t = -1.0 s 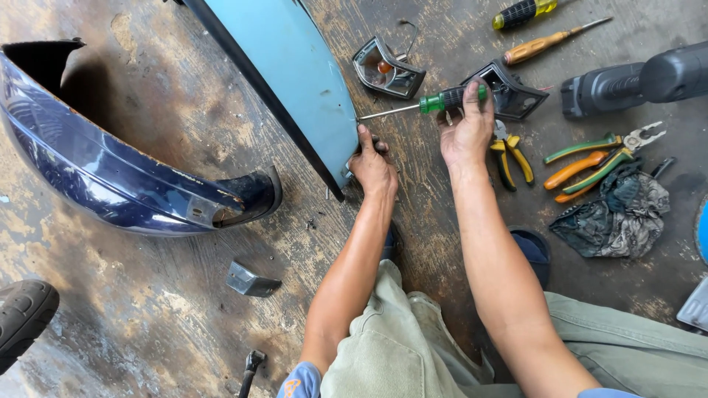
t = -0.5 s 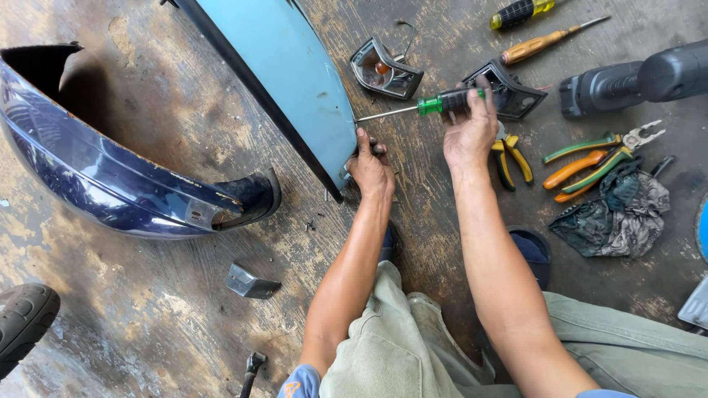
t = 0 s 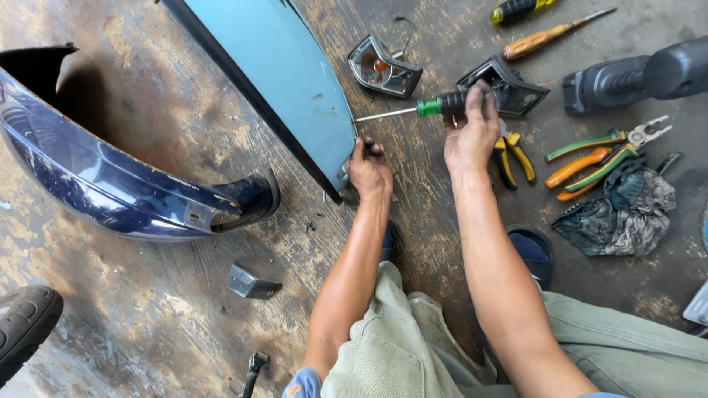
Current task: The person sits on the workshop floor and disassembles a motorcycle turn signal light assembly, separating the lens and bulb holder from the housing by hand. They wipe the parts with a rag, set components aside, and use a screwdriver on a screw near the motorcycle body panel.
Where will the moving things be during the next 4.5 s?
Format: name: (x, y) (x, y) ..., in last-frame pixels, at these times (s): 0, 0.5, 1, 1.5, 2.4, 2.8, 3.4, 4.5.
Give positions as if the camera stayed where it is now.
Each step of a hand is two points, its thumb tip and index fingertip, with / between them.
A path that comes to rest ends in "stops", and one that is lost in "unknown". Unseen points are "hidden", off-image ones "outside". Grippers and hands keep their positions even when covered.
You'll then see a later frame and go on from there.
right hand: (476, 94)/(484, 81) (476, 96)/(486, 81) (477, 93)/(489, 77) (481, 93)/(484, 77) (490, 91)/(474, 80) (477, 90)/(483, 78) (480, 94)/(477, 81) (405, 106)/(416, 109)

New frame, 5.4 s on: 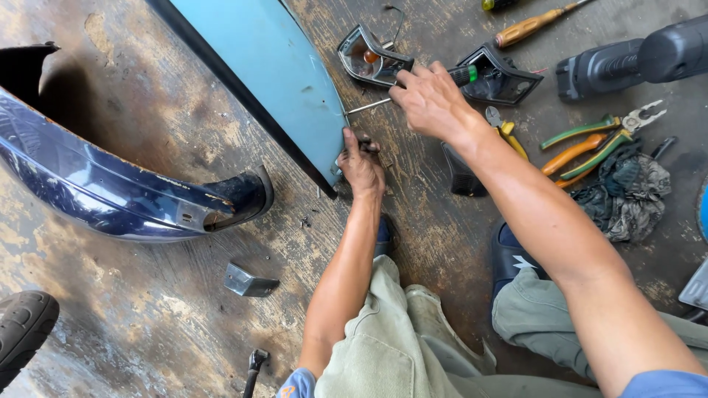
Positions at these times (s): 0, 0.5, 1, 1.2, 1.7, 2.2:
left hand: (346, 133)/(354, 136) (333, 143)/(359, 140) stops
right hand: (413, 95)/(407, 98) (403, 90)/(406, 99) (414, 93)/(408, 102) (409, 96)/(402, 99) (416, 102)/(416, 100) (425, 94)/(422, 84)

